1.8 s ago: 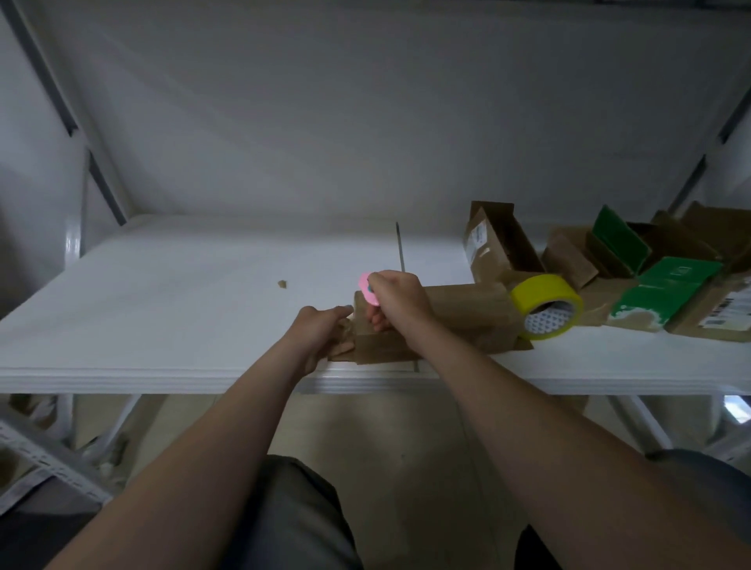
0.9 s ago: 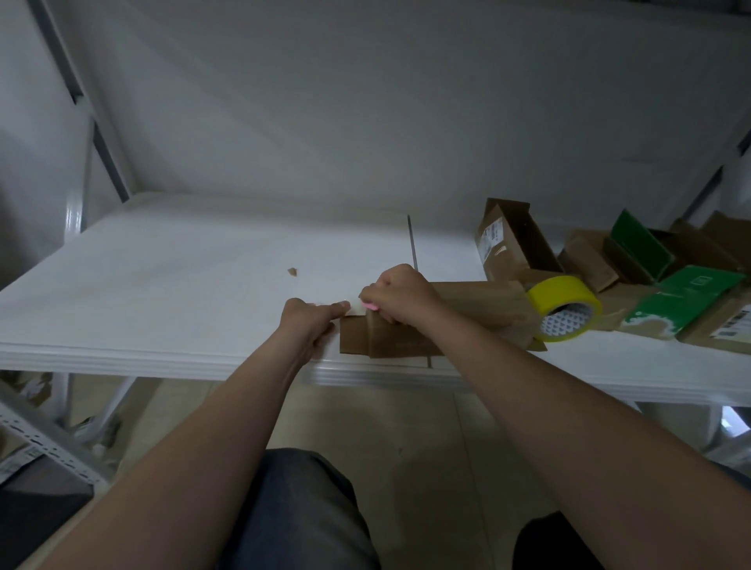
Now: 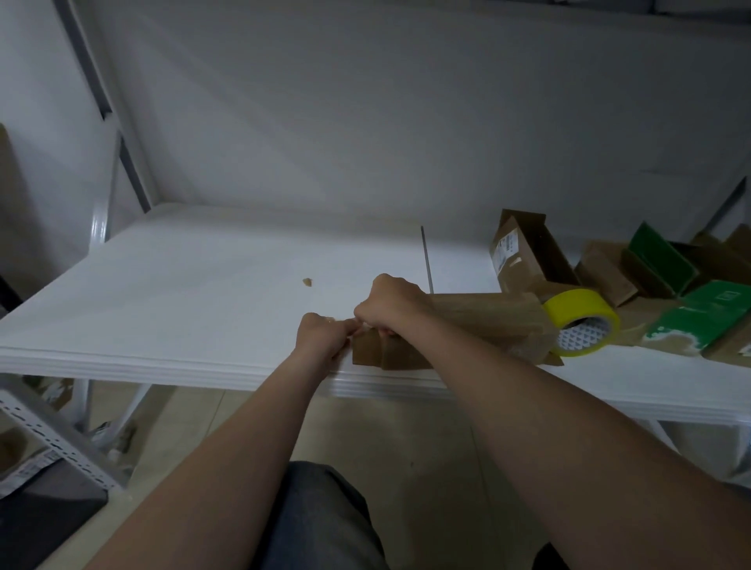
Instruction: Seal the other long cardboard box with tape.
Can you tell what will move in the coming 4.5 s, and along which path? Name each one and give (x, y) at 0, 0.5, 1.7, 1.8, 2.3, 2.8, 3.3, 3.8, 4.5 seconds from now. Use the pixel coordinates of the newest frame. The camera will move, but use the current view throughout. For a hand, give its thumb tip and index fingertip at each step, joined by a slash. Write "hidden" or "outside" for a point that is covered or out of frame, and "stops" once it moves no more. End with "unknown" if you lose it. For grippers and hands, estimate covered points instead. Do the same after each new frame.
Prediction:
small pink box cutter: (375, 323) (376, 331) (375, 316) (374, 313) (415, 297) (418, 303) (425, 299) (451, 296) (451, 296)
strip of clear tape: hidden hidden (350, 312) (349, 311) (358, 303) (369, 292) (382, 279) (428, 270) (453, 249)
left hand: (361, 325)/(340, 334) (361, 330)/(340, 332) (336, 316)/(348, 302) (337, 313)/(341, 302) (341, 306)/(345, 296) (372, 327)/(355, 318) (353, 246)/(378, 274) (352, 241)/(405, 258) (367, 256)/(378, 272)
right hand: (375, 314)/(377, 321) (372, 326)/(378, 335) (376, 312)/(381, 327) (374, 307)/(378, 321) (418, 292)/(418, 305) (419, 290)/(416, 293) (413, 274)/(423, 262) (454, 262)/(456, 280) (528, 227)/(516, 235)

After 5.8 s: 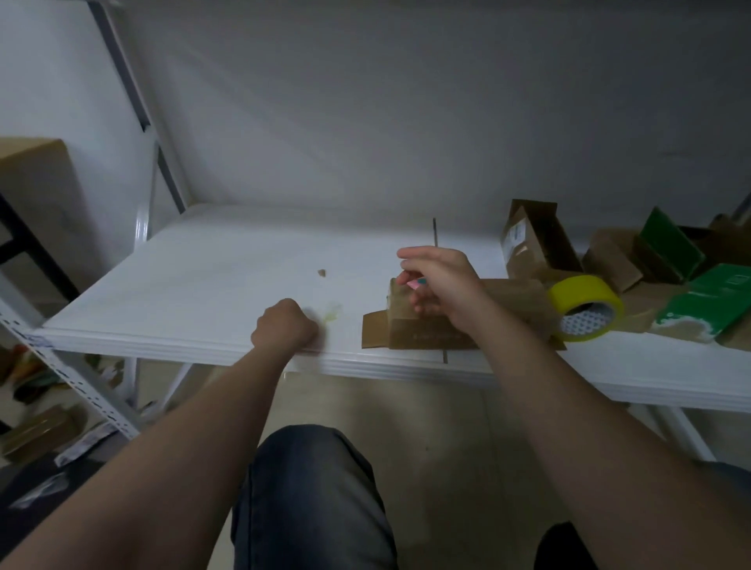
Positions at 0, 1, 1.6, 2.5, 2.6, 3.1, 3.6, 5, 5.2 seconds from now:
long brown cardboard box: (471, 313) (471, 313) (470, 314) (428, 307) (433, 310) (464, 324) (464, 327) (465, 314) (465, 314)
yellow tape roll: (584, 308) (584, 308) (569, 309) (511, 369) (503, 379) (476, 418) (476, 419) (458, 412) (458, 412)
small pink box cutter: (417, 283) (417, 283) (417, 283) (417, 283) (417, 283) (417, 283) (417, 283) (474, 276) (486, 287)
strip of clear tape: (326, 317) (305, 331) stops
left hand: (305, 332)/(298, 330) (426, 274)/(416, 261) (501, 307)/(518, 303) (447, 317)/(452, 308) (459, 330)/(460, 318) (449, 368)/(474, 328) (468, 359)/(474, 329) (460, 361)/(469, 322) (460, 362)/(471, 321)
right hand: (404, 265)/(396, 256) (519, 269)/(497, 261) (587, 313)/(574, 278) (488, 357)/(500, 327) (482, 355)/(485, 336) (481, 398)/(473, 369) (480, 394)/(472, 374) (470, 281)/(471, 279) (488, 286)/(492, 291)

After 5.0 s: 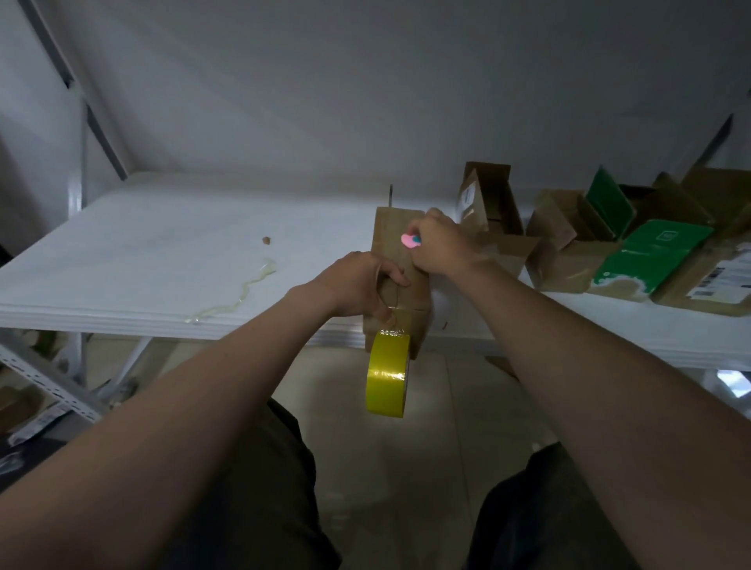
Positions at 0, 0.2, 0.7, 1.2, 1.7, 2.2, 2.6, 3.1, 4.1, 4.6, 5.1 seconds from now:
yellow tape roll: (387, 374) (387, 374) (387, 374) (387, 374) (387, 374) (390, 375) (394, 393) (388, 395) (322, 321) (341, 298) (341, 304)
small pink box cutter: (412, 239) (421, 249) (435, 252) (419, 282) (411, 316) (410, 331) (410, 333) (389, 339) (429, 331) (460, 304) hidden
left hand: (391, 323)/(404, 285) (392, 324)/(405, 283) (391, 323)/(404, 283) (390, 322)/(414, 279) (361, 282)/(373, 278) (405, 335)/(395, 347) (398, 346)/(402, 353) (394, 334)/(396, 356) (360, 257)/(344, 275) (389, 271)/(360, 266) (384, 273)/(360, 266)
right hand: (408, 243)/(411, 242) (425, 248)/(430, 254) (428, 229)/(425, 242) (428, 279)/(406, 265) (395, 314)/(407, 314) (399, 326)/(417, 332) (398, 325)/(413, 329) (386, 320)/(401, 322) (415, 325)/(432, 329) (454, 301)/(462, 302) (393, 322)/(398, 274)

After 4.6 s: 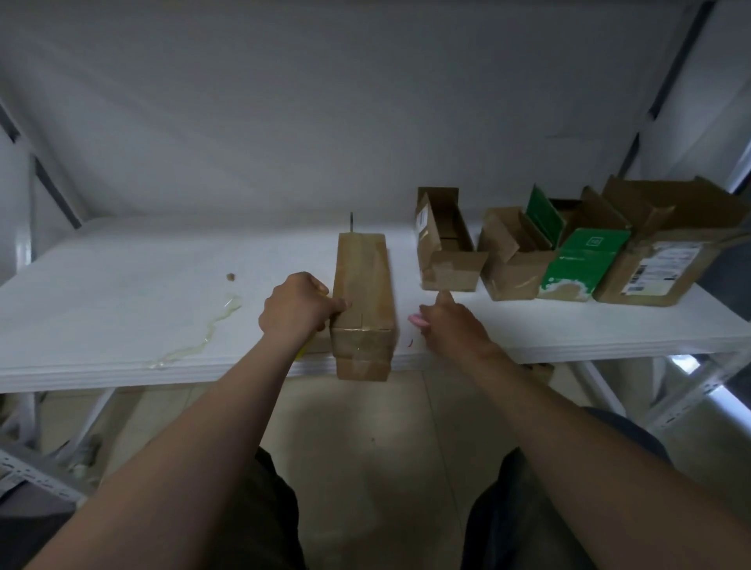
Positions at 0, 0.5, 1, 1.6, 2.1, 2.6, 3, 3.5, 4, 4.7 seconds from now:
yellow tape roll: (307, 327) (307, 333) (322, 296) (411, 347) (406, 352) (396, 358) (379, 355) (382, 368) (366, 371) (377, 368)
left hand: (351, 296)/(323, 294) (347, 299)/(323, 294) (336, 245)/(346, 244) (381, 269)/(399, 255) (361, 276)/(372, 265) (357, 274)/(364, 271) (348, 279)/(358, 273) (365, 287)/(389, 284) (377, 331)/(370, 276) (368, 322)/(340, 311)
right hand: (417, 318)/(425, 319) (360, 345)/(360, 298) (337, 296)/(341, 281) (389, 305)/(386, 341) (391, 318)/(395, 342) (385, 326)/(387, 351) (376, 335)/(370, 344) (376, 303)/(389, 279) (378, 311)/(381, 313) (373, 311)/(371, 306)

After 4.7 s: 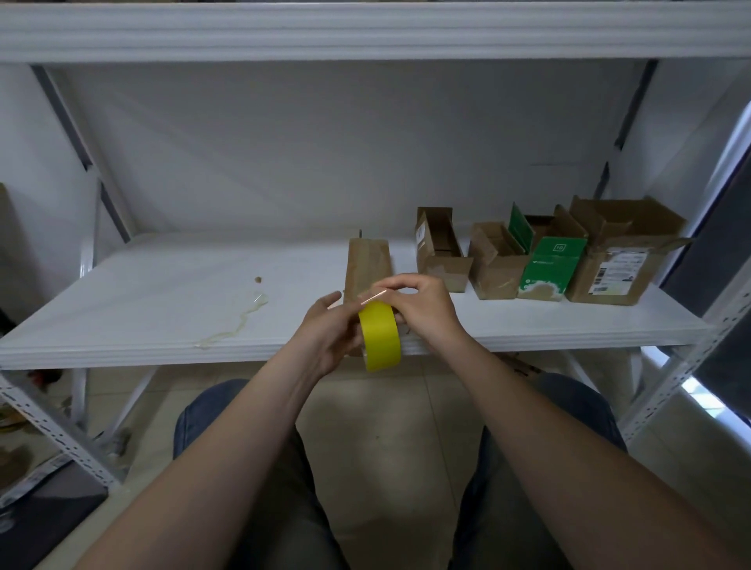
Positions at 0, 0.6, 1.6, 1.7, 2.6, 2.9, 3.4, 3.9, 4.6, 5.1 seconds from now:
long brown cardboard box: (368, 294) (368, 294) (368, 294) (368, 294) (365, 289) (369, 292) (371, 282) (355, 235) (359, 260) (364, 266)
yellow tape roll: (379, 336) (381, 324) (319, 290) (295, 276) (241, 303) stops
left hand: (373, 299)/(351, 296) (376, 294)/(381, 286) (337, 276)/(322, 262) (306, 279)/(308, 267) (354, 284)/(347, 278) (368, 310)/(358, 284) (346, 279)/(338, 278) (355, 238)/(328, 164) (335, 248)/(333, 239) (338, 281)/(342, 294)
right hand: (376, 291)/(375, 288) (391, 283)/(389, 282) (348, 267)/(342, 277) (346, 264)/(342, 279) (362, 299)/(369, 286) (370, 319)/(370, 297) (376, 301)/(386, 269) (386, 215)/(395, 195) (376, 277)/(375, 280) (386, 287)/(399, 298)

